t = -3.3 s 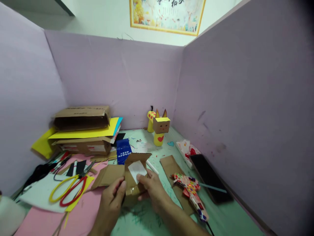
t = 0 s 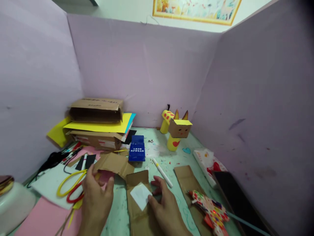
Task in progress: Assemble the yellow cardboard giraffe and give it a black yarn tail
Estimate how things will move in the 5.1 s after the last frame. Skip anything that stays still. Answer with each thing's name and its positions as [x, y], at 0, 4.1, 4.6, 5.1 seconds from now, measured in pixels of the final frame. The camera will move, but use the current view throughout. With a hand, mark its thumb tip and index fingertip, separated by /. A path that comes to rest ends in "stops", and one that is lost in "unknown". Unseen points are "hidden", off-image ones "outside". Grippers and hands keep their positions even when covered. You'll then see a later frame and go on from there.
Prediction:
right hand: [152, 196]/[153, 178] [176, 116]/[176, 113] [155, 200]/[158, 177] [154, 201]/[154, 179]

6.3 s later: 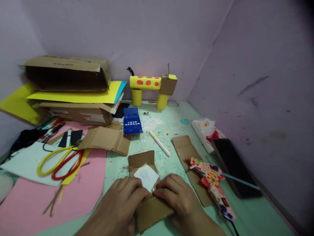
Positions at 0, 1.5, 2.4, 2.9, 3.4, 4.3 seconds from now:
cardboard piece with blank white label: [149, 188] [146, 161] [148, 162] [148, 162] [145, 159] [142, 153]
cardboard piece with 3040 label: [105, 140] [110, 141] [119, 178] [139, 196] [130, 129] [119, 125]
left hand: [129, 212]/[148, 197] [106, 150]/[119, 139] [114, 157]/[111, 150] [132, 180]/[130, 173] [123, 138]/[131, 129] [108, 134]/[114, 122]
right hand: [168, 198]/[154, 197] [166, 176]/[150, 171] [173, 182]/[167, 175] [156, 235]/[146, 218] [155, 190]/[164, 135] [139, 170]/[157, 130]

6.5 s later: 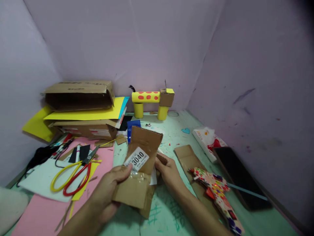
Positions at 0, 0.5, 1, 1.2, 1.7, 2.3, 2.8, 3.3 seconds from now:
cardboard piece with 3040 label: [138, 168] [146, 181] [153, 186] [155, 188] [150, 190] [155, 189] [159, 188] [159, 190]
left hand: [134, 165]/[136, 168] [141, 176]/[143, 183] [155, 195]/[152, 173] [161, 198]/[162, 183] [158, 195]/[155, 189] [167, 208]/[162, 188] [172, 210]/[166, 196] [171, 199]/[167, 188]
right hand: [152, 156]/[150, 157] [167, 150]/[152, 149] [159, 155]/[157, 151] [157, 158]/[159, 153] [157, 154]/[151, 155] [161, 153]/[158, 154] [164, 149]/[158, 155] [167, 150]/[159, 153]

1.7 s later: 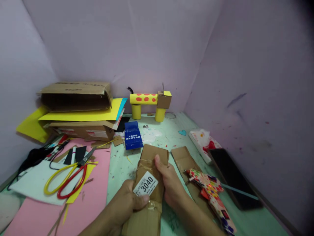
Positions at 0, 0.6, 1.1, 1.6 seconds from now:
cardboard piece with 3040 label: [147, 191] [152, 191] [155, 189] [156, 191]
left hand: [154, 196]/[151, 190] [163, 209]/[158, 189] [168, 211]/[162, 198] [167, 200]/[163, 189]
right hand: [154, 155]/[148, 157] [158, 155]/[155, 156] [161, 150]/[155, 156] [164, 152]/[156, 155]

